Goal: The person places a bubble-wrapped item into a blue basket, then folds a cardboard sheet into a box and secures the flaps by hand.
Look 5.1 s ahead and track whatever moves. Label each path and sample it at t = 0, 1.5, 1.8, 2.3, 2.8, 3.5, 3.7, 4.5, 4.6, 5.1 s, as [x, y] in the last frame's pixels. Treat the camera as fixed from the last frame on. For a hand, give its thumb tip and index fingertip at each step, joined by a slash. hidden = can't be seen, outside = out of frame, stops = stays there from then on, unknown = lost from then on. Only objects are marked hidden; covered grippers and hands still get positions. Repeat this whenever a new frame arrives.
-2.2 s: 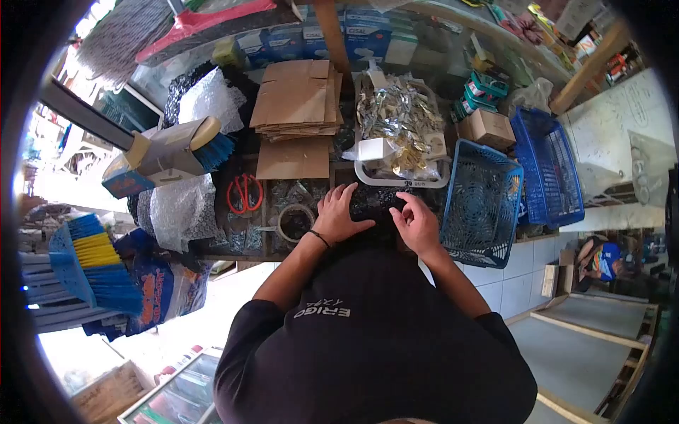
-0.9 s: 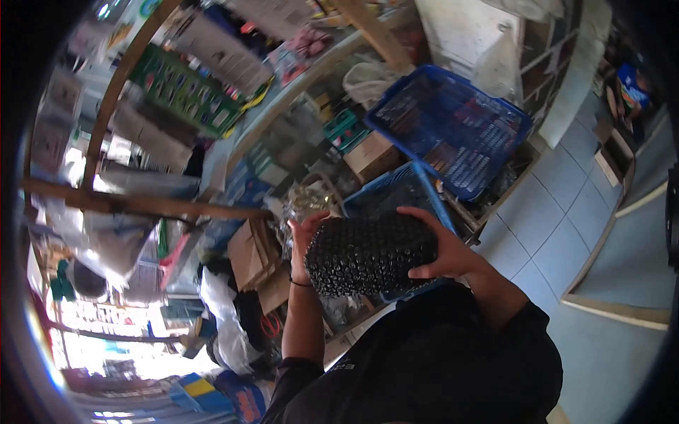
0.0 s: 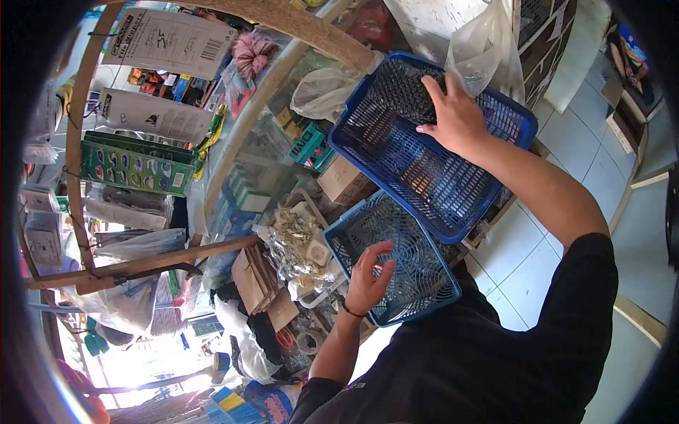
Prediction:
left hand: [392, 261]/[389, 243] [404, 289]/[406, 278] [394, 295]/[397, 289] [381, 309]/[384, 303] [313, 343]/[317, 346] [312, 354]/[311, 354] [314, 351]/[315, 354] [284, 346]/[284, 341] [284, 346]/[283, 341] [298, 343]/[299, 338]
right hand: [425, 125]/[427, 78] [417, 121]/[447, 81] [412, 224]/[410, 203] [398, 242]/[398, 241] [323, 357]/[327, 358] [312, 360]/[306, 353] [311, 355]/[307, 348] [319, 353]/[319, 348] [317, 356]/[318, 351] [298, 352]/[299, 347]

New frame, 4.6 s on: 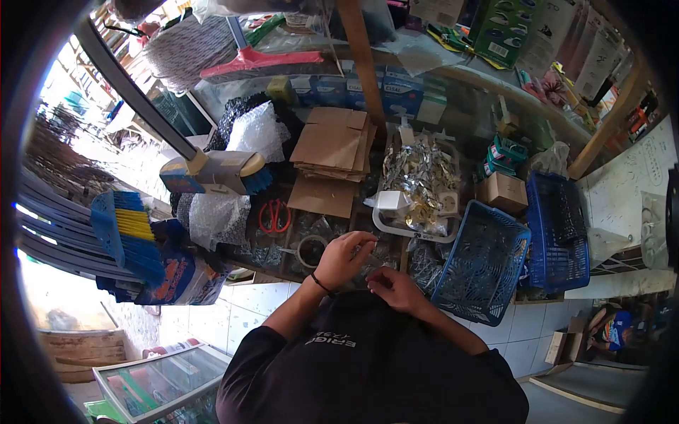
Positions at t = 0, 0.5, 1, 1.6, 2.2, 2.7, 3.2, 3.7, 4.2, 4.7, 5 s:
flattened brown cardboard box: [330, 138] [330, 138] [330, 138] [330, 138] [329, 127] [343, 183] [358, 216] [381, 265] [396, 259] [416, 262] [420, 267]
left hand: [370, 246]/[373, 239] [373, 255]/[373, 250] [339, 259]/[340, 254] [333, 260]/[333, 256] [331, 258]/[335, 253] [339, 250]/[337, 236] [345, 257]/[344, 243] [344, 255]/[347, 248] [352, 244]/[349, 235] [429, 241]/[424, 234] [456, 232]/[453, 235]
right hand: [371, 285]/[369, 280] [377, 266]/[375, 261] [356, 209]/[357, 200] [337, 172]/[330, 134] [341, 148]/[342, 139] [371, 218]/[367, 200] [387, 270]/[391, 254] [427, 259]/[439, 229] [445, 260]/[456, 230] [453, 260]/[460, 232] [463, 265]/[471, 242]

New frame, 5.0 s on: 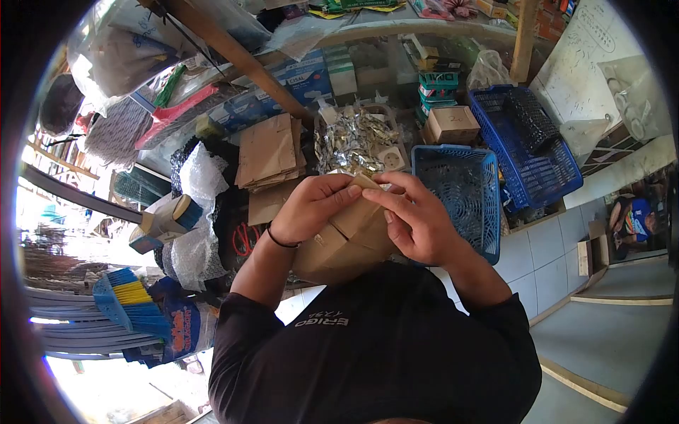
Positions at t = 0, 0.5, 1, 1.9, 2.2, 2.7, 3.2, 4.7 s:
flattened brown cardboard box: [346, 235] [348, 231] [351, 230] [402, 217] [416, 215] [422, 218] [425, 218] [333, 254]
strip of used tape with cardboard residue: hidden hidden [379, 215] [529, 232] [522, 239] [520, 236] [521, 235] hidden
left hand: [359, 187]/[367, 191] [363, 190]/[364, 193] [358, 184]/[359, 189] [407, 170]/[404, 180] [425, 170]/[420, 176] [431, 177]/[425, 183] [433, 179]/[427, 184] [312, 225]/[315, 221]
right hand: [389, 218]/[371, 191] [391, 212]/[391, 206] [391, 220]/[397, 211] [530, 229]/[535, 230] [534, 232]/[533, 233] [528, 230]/[527, 228] [528, 227]/[527, 225] [403, 244]/[413, 214]

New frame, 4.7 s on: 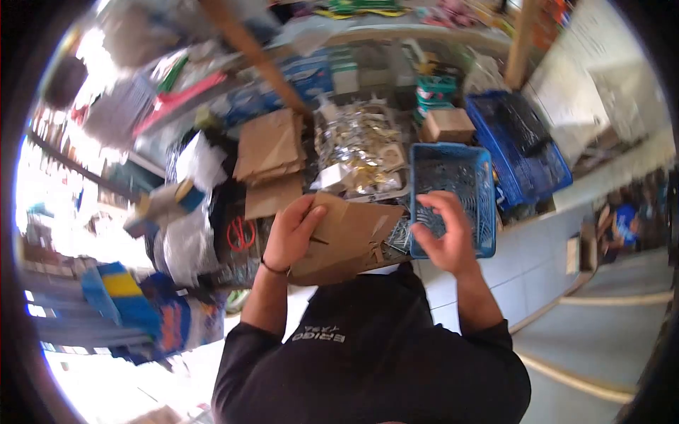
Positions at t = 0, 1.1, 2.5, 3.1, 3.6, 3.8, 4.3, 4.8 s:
flattened brown cardboard box: [342, 240] [272, 231] [282, 221] [286, 224] [294, 228] [289, 222] [325, 230] [421, 209]
scrap of clear tape: hidden hidden hidden hidden hidden hidden [374, 184] [473, 208]
left hand: [322, 209]/[324, 206] [254, 226]/[254, 213] [264, 227]/[268, 215] [270, 227]/[272, 218] [277, 229]/[280, 221] [261, 222]/[265, 213] [270, 228]/[274, 220] [396, 182]/[386, 175]
right hand: [413, 227]/[423, 197] [290, 212]/[286, 195] [288, 219]/[285, 211] [295, 220]/[290, 211] [304, 221]/[300, 215] [320, 209]/[320, 205] [379, 191]/[382, 190] [506, 209]/[506, 215]

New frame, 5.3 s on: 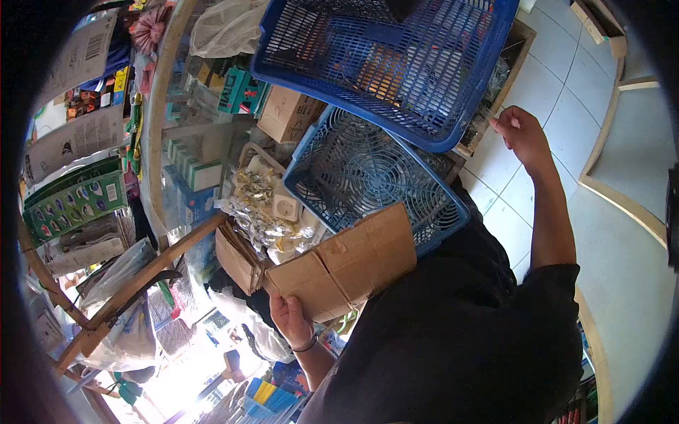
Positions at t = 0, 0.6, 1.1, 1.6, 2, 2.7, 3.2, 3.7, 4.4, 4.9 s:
flattened brown cardboard box: [343, 265] [350, 263] [345, 263] [297, 298] [268, 318] [264, 332] [251, 327] [272, 330] [276, 336] [288, 331]
left hand: [291, 299]/[286, 280] [296, 299]/[290, 280] [290, 299]/[283, 276] [258, 320]/[259, 307] [257, 333]/[256, 325] [270, 341]/[268, 343] [292, 356]/[262, 331] [276, 341]/[263, 327] [284, 342]/[272, 327] [281, 335]/[279, 322]
right hand: [491, 121]/[503, 129] [491, 118]/[502, 129] [484, 111]/[504, 114] [481, 175]/[483, 165] [283, 313]/[286, 300] [277, 327]/[259, 325] [275, 346]/[281, 343] [264, 341]/[259, 339] [265, 336]/[261, 335] [275, 325]/[276, 323]

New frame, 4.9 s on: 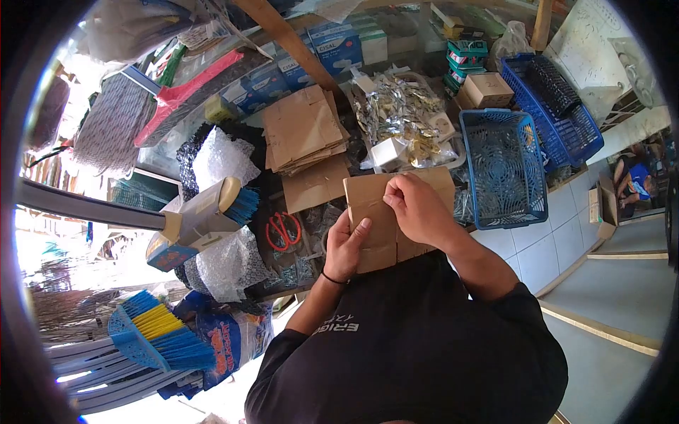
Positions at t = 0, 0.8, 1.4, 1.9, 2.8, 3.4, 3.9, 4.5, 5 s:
flattened brown cardboard box: [395, 217] [376, 206] [427, 200] [505, 185] [510, 174] [502, 170] [502, 171] stops
scrap of clear tape: hidden [421, 176] [487, 156] [550, 183] [562, 181] [557, 186] hidden hidden hidden
left hand: [368, 220]/[371, 204] [340, 215]/[340, 201] [389, 212]/[383, 195] [496, 178]/[481, 166] [503, 165]/[488, 155] [493, 160]/[478, 151] [493, 163]/[477, 151] [491, 165]/[476, 153] [487, 164]/[472, 153]
right hand: [388, 196]/[394, 195] [436, 182]/[436, 184] [495, 156]/[500, 156] [554, 186]/[551, 186] [567, 182]/[565, 184] [560, 184]/[559, 188] [560, 185]/[561, 189] [560, 182]/[568, 186] [561, 177]/[567, 186]

